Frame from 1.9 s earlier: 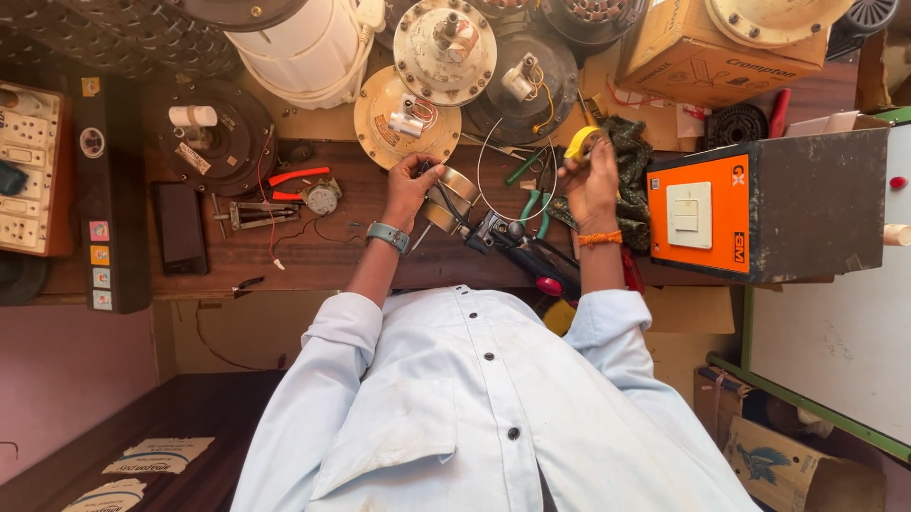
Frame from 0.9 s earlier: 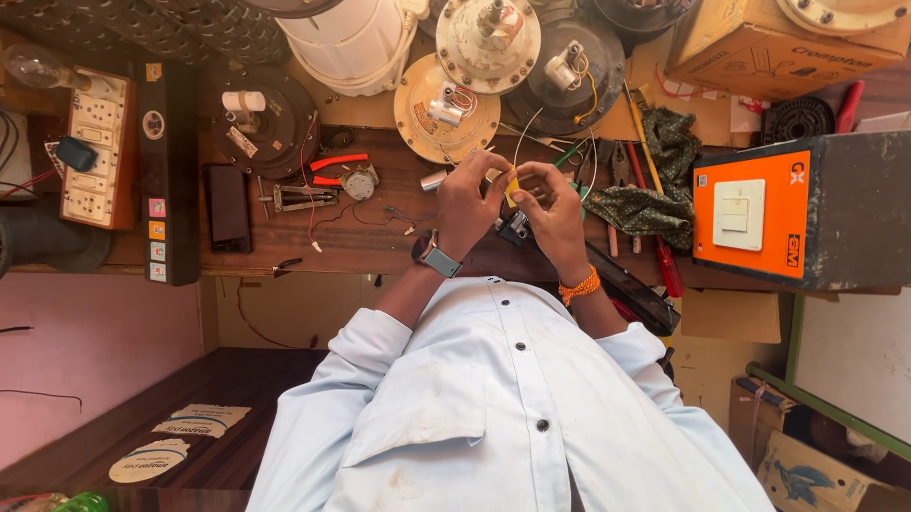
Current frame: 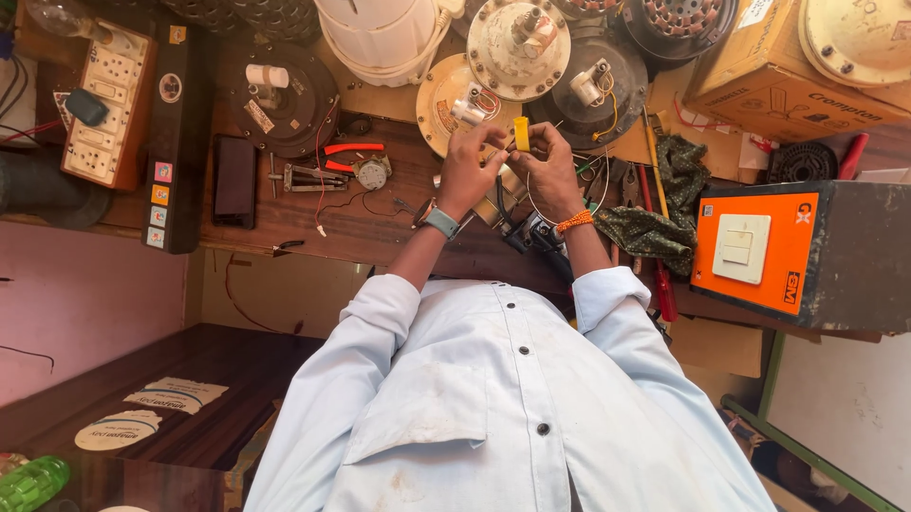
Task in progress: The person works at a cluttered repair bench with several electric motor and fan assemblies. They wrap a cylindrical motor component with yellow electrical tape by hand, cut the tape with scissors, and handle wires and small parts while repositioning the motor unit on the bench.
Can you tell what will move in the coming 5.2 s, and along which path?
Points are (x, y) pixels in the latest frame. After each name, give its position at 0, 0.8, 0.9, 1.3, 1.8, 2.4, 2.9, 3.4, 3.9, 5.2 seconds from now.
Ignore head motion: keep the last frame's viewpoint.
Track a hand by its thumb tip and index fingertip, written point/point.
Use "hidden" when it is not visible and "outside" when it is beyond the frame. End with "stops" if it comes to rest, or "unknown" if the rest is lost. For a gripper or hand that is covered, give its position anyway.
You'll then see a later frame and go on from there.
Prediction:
yellow electrical tape roll: (521, 134) (525, 132) (528, 130) (527, 126) (530, 127) (523, 147) (519, 162) (521, 171) (525, 145) (506, 153)
left hand: (504, 154)/(502, 133) (499, 133)/(491, 157) (491, 141)/(489, 147) (478, 155)/(493, 149) (513, 158)/(508, 147) (507, 163)/(503, 157) (509, 162)/(507, 151) (509, 161)/(505, 156) (510, 162)/(509, 156) (500, 157)/(503, 149)
right hand: (510, 152)/(518, 137) (513, 146)/(525, 136) (516, 144)/(530, 135) (516, 141)/(529, 130) (518, 142)/(530, 132) (526, 159)/(526, 150) (523, 170)/(523, 160) (526, 174)/(526, 169) (537, 161)/(515, 142) (543, 166)/(512, 148)

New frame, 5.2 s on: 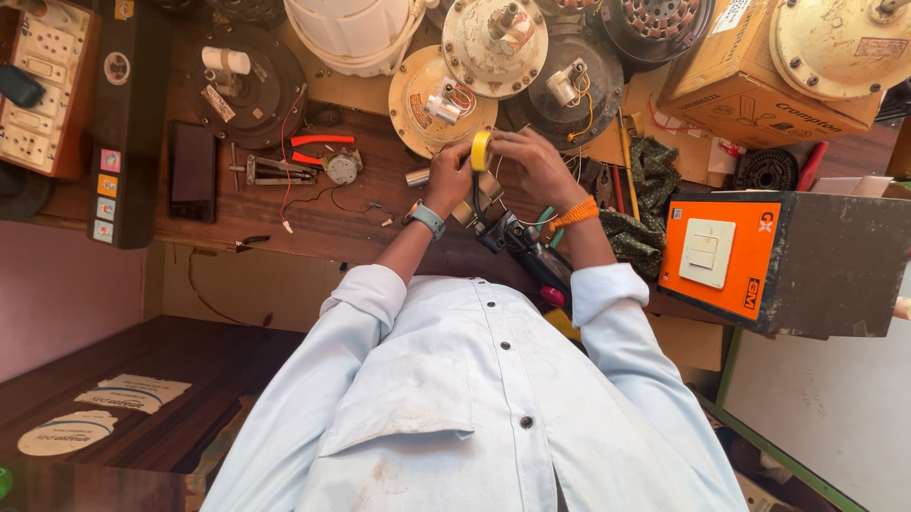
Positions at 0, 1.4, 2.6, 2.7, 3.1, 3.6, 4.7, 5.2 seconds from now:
right hand: (518, 164)/(488, 144) (501, 160)/(497, 144) (493, 164)/(493, 151) (493, 161)/(500, 155) (488, 193)/(488, 173) (496, 145)/(476, 140) (499, 165)/(497, 158) (495, 170)/(502, 170)

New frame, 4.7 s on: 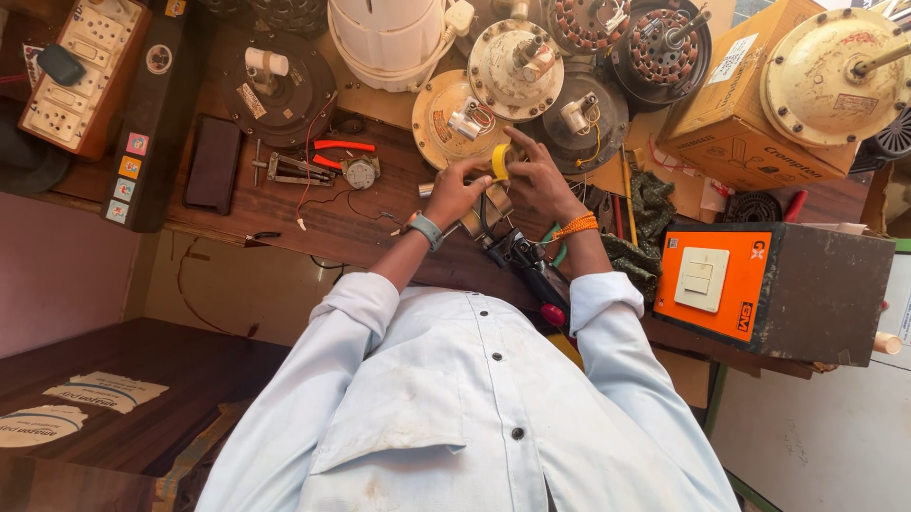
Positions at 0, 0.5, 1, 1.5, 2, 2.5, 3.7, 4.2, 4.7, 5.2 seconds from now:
yellow electrical tape roll: (501, 162) (500, 174) (488, 179) (499, 193) (506, 199) (503, 200) (503, 180) (503, 184) stops
metal scissors: hidden hidden (542, 175) (542, 175) (521, 178) (577, 172) (488, 217) (505, 228) (555, 243) (543, 197)
left hand: (493, 180)/(490, 166) (491, 184)/(493, 163) (476, 171)/(482, 161) (483, 190)/(484, 182) (490, 197)/(491, 191) (491, 189)/(498, 185) (449, 168)/(472, 173) (493, 173)/(509, 189) (493, 191)/(492, 185) (489, 188)/(494, 188)
right hand: (508, 186)/(506, 179) (504, 190)/(510, 191) (487, 199)/(496, 197) (556, 217)/(552, 210) (548, 190)/(546, 180) (581, 191)/(586, 185) (493, 247)/(504, 223) (508, 258)/(505, 236) (555, 296)/(571, 260) (570, 227)/(570, 195)

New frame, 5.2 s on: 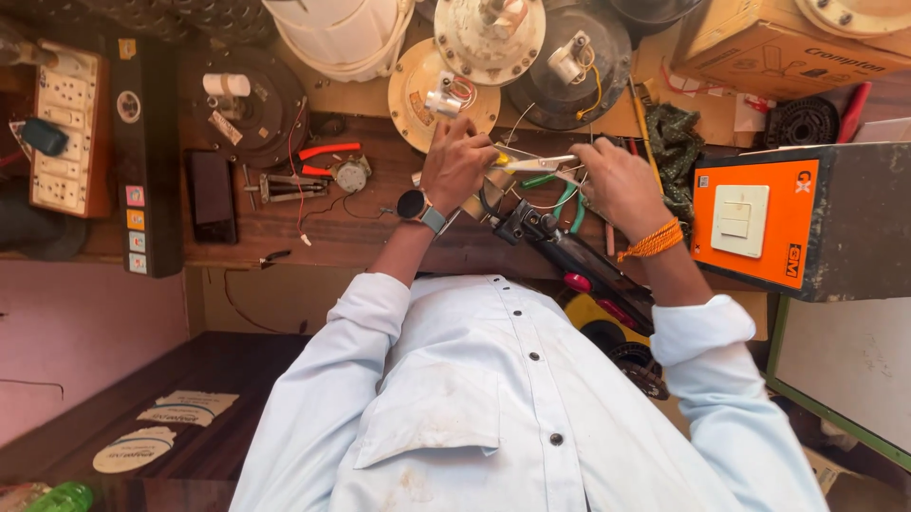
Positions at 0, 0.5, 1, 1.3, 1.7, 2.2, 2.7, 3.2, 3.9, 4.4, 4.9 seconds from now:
metal scissors: (545, 162) (542, 153) (556, 150) (679, 148) (643, 159) (638, 175) stops
thin curved silver wire: (555, 203) (555, 203) (555, 203) (555, 203) (555, 203) (545, 207) (535, 210) (571, 175) (546, 206) (563, 181) (555, 171)
left hand: (488, 161)/(492, 160) (484, 157)/(490, 156) (488, 149)/(490, 148) (475, 148)/(477, 139) (476, 144)/(463, 138) (499, 129)/(488, 127) (441, 154)/(448, 155) (437, 142)/(451, 154) (463, 146)/(460, 146) (460, 161)/(455, 157) (455, 160)/(455, 158)
right hand: (583, 186)/(577, 151) (584, 157)/(587, 155) (606, 168)/(614, 163) (653, 186)/(680, 170) (633, 192)/(655, 188) (553, 166)/(547, 160) (497, 147)/(493, 137) (503, 150)/(504, 143) (557, 159)/(543, 157) (540, 187)/(528, 185) (548, 177)/(536, 175)

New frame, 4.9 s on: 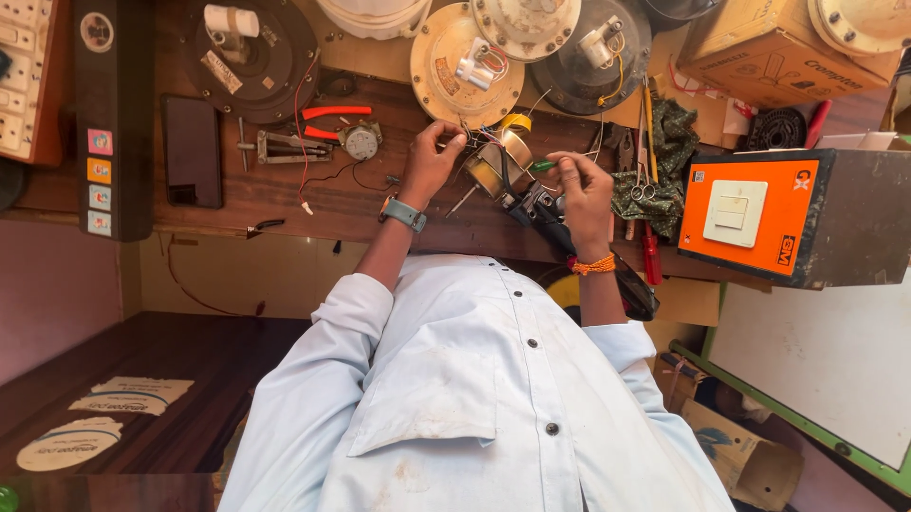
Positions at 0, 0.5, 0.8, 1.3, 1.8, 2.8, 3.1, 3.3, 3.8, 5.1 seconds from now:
left hand: (462, 137)/(461, 135) (471, 153)/(468, 132) (481, 151)/(481, 137) (463, 156)/(465, 141) (448, 123)/(445, 120) (454, 110)/(451, 111) (479, 126)/(473, 131) (485, 124)/(485, 123) (480, 126)/(476, 127) (489, 126)/(489, 120)
right hand: (564, 160)/(549, 158) (564, 163)/(550, 162) (569, 167)/(554, 166) (562, 181)/(550, 176) (550, 189)/(549, 184) (569, 166)/(557, 164) (528, 124)/(518, 121) (504, 116)/(499, 108) (510, 118)/(511, 114) (519, 143)/(514, 144)

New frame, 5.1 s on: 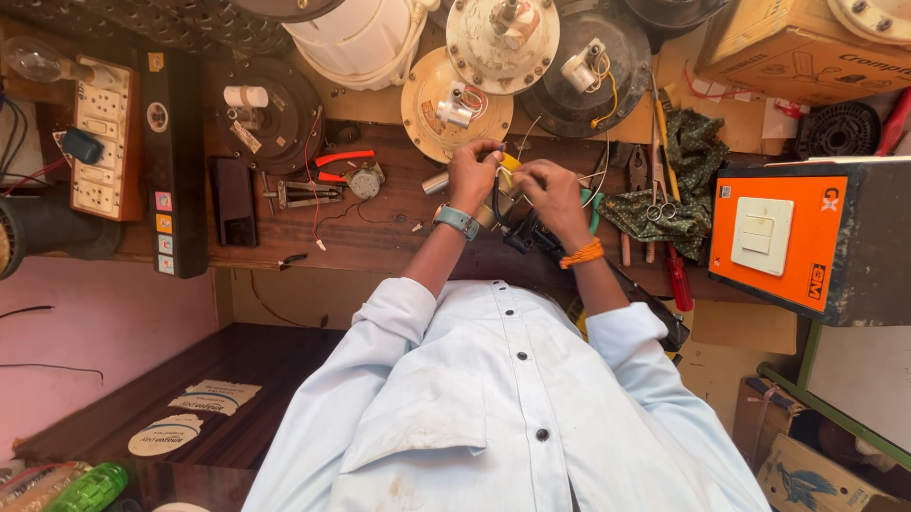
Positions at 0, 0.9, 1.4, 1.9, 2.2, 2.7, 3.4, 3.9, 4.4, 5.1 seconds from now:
yellow electrical tape roll: (510, 164) (510, 164) (510, 164) (510, 164) (510, 164) (510, 164) (510, 164) (510, 164) (547, 138) (493, 219)
thin curved silver wire: (596, 185) (547, 214) (544, 214) (558, 211) (577, 213) stops
left hand: (500, 151)/(500, 146) (513, 159)/(514, 151) (510, 158)/(514, 152) (509, 158)/(506, 150) (500, 154)/(500, 149) (486, 165)/(487, 162) (439, 160)/(438, 161) (406, 220)/(408, 225) (422, 229)/(428, 231) (489, 211)/(487, 196)
right hand: (523, 168)/(519, 170) (528, 156)/(533, 153) (530, 157)/(531, 140) (524, 146)/(526, 149) (648, 182)/(631, 189) (670, 223)/(655, 231) (672, 250)/(658, 253) (613, 200)/(602, 201) (548, 149)/(543, 145) (503, 235)/(505, 214)

